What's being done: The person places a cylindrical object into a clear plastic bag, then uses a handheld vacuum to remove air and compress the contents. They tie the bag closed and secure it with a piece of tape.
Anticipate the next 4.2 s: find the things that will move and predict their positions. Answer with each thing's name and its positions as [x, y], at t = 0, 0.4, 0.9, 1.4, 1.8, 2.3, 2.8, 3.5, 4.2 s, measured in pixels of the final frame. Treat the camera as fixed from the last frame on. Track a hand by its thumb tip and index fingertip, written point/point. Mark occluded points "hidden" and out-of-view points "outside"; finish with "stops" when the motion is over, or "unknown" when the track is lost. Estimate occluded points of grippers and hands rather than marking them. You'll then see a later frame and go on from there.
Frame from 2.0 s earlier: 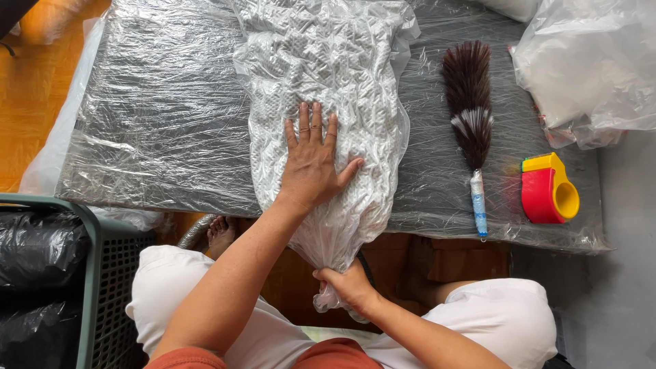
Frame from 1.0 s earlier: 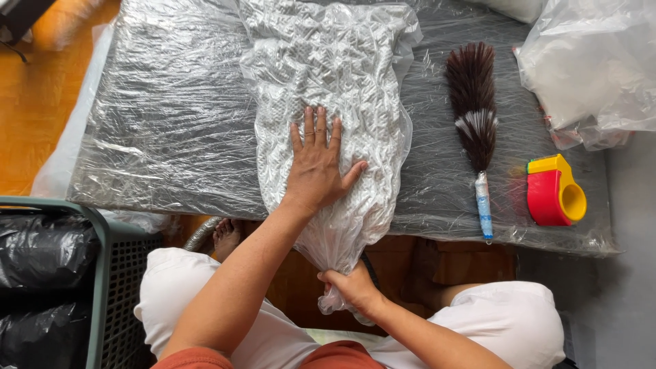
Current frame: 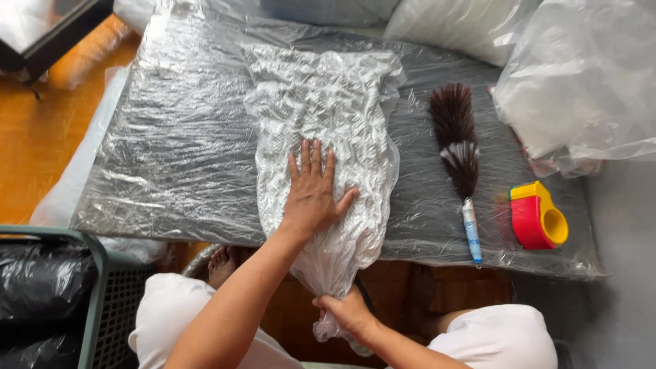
left hand: [356, 191]/[328, 151] [354, 191]/[326, 152] [336, 189]/[295, 151] stops

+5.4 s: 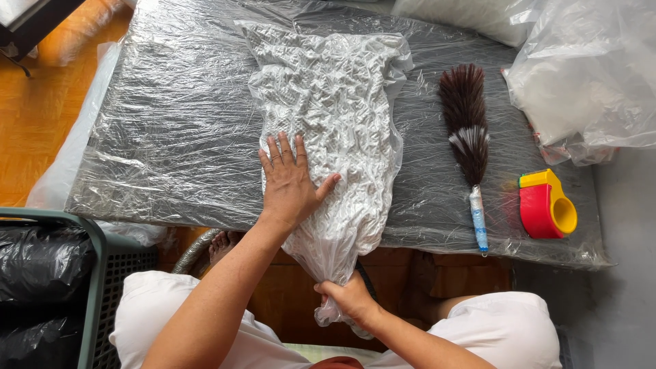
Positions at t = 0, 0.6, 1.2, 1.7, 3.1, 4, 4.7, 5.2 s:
grey vacuum nozzle with hose: [354, 317] [353, 316] [354, 317] [354, 316] [353, 315] [357, 300] [348, 297] [349, 297]
left hand: [338, 175]/[296, 138] [337, 175]/[296, 138] [338, 175]/[296, 138] [338, 175]/[296, 138] [338, 176]/[297, 139] [397, 93]/[379, 61] [387, 96]/[377, 71] [393, 137]/[392, 112]

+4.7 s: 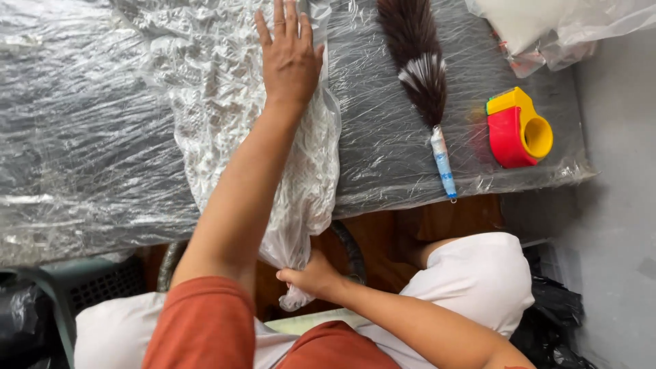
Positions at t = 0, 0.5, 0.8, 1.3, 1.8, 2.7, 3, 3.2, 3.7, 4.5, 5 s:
clear plastic bag with white quilted pillow: [251, 108] [257, 125] [265, 126] [257, 146] [259, 143] [238, 161] [241, 166] [247, 162] [255, 174] [261, 200] [246, 222]
grey vacuum nozzle with hose: [326, 281] [325, 282] [333, 299] [331, 321] [331, 325] [311, 336] [311, 349] [318, 344] outside [310, 341] [307, 344]
left hand: [322, 42]/[302, 11] [335, 98]/[324, 68] [236, 161]/[174, 145] [246, 221]/[228, 216] [307, 280]/[299, 264] [287, 293]/[305, 285] [256, 341]/[298, 295] [261, 331]/[314, 310] outside/[324, 348] [331, 351]/[309, 325] [331, 363]/[305, 329]
right hand: [286, 275]/[286, 271] [284, 277]/[284, 271] [286, 283]/[285, 280] [281, 287]/[292, 283] [281, 290]/[294, 298] [271, 275]/[260, 277] [268, 268]/[276, 277] [273, 263]/[280, 274] [268, 263]/[276, 271] [274, 277]/[277, 285] [272, 283]/[272, 294]

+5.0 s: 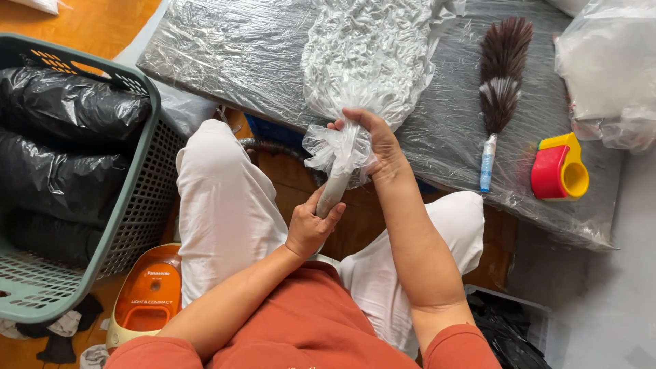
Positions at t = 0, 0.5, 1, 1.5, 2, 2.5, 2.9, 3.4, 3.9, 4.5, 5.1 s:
clear plastic bag with white quilted pillow: [371, 46] [365, 52] [365, 55] [366, 55] [367, 50] [374, 49] [371, 59] [374, 56] [368, 60] [360, 79] [342, 92]
grey vacuum nozzle with hose: [334, 190] [333, 189] [334, 187] [335, 181] [341, 194] [276, 172] [293, 178] [363, 185] hidden hidden hidden
left hand: [345, 207]/[335, 185] [342, 210]/[333, 190] [342, 210]/[333, 191] [341, 212]/[331, 193] [347, 236]/[337, 209] [283, 191]/[299, 196] [289, 172]/[302, 182] [353, 169]/[356, 171] [392, 173]/[394, 177] [344, 204]/[346, 201] [192, 338]/[167, 351]
right hand: [350, 111]/[345, 119] [350, 112]/[344, 120] [352, 113]/[342, 121] [353, 116]/[338, 117] [370, 107]/[354, 100] [361, 103]/[372, 117] [348, 132]/[351, 133] [346, 149]/[360, 150] [348, 149]/[360, 150] [358, 150]/[366, 151] [352, 145]/[358, 144]

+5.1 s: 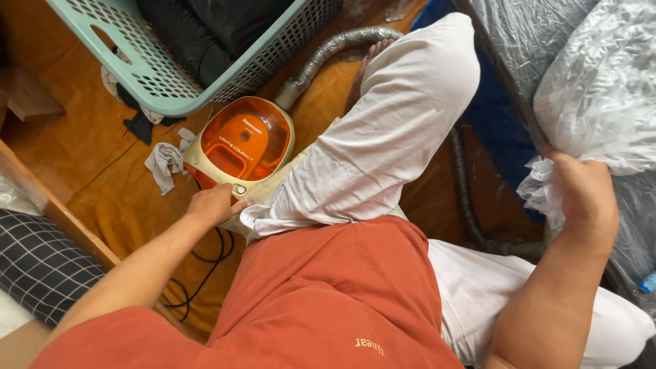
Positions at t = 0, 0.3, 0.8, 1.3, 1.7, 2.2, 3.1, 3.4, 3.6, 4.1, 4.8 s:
clear plastic bag with white quilted pillow: [615, 77] [618, 71] outside outside outside outside outside outside outside outside outside
left hand: [250, 204]/[224, 198] [239, 196]/[224, 201] [241, 194]/[224, 206] outside/[383, 22] [636, 66]/[566, 61] outside/[633, 57] outside [639, 102]/[580, 97] outside/[628, 97] outside outside
right hand: [554, 150]/[554, 149] [555, 149]/[556, 146] [553, 158]/[552, 161] [562, 168]/[559, 157] [554, 176]/[545, 171] [570, 182]/[557, 186] [551, 158]/[534, 168] [556, 174]/[543, 180] [569, 178]/[555, 183] [597, 198]/[583, 222] [566, 175]/[552, 177]

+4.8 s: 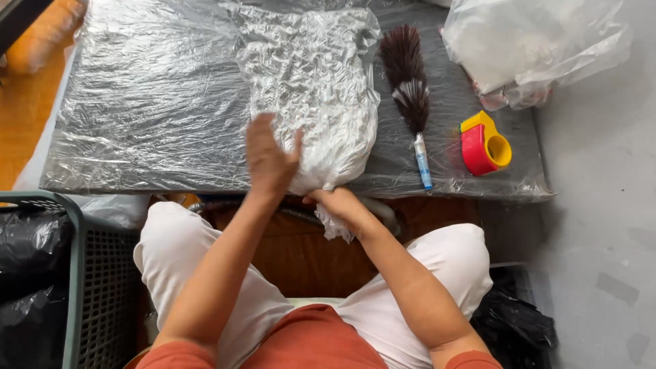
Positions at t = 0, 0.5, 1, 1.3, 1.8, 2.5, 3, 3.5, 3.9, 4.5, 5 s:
clear plastic bag with white quilted pillow: [311, 94] [309, 82] [313, 75] [315, 82] [315, 90] [307, 93] [318, 91] [320, 108] stops
left hand: [301, 128]/[278, 111] [274, 129]/[276, 147] [268, 125]/[265, 141] [317, 179]/[317, 185] [329, 178]/[324, 187] [316, 177]/[323, 190] [308, 173]/[312, 184] [305, 179]/[314, 190] [302, 177]/[310, 185] stops
right hand: [297, 198]/[311, 192] [311, 177]/[321, 178] [314, 180]/[321, 186] [320, 184]/[328, 189] [324, 204]/[334, 193] [323, 209]/[324, 180] [318, 212]/[325, 195] [537, 226]/[536, 219] [638, 327]/[627, 339] outside outside

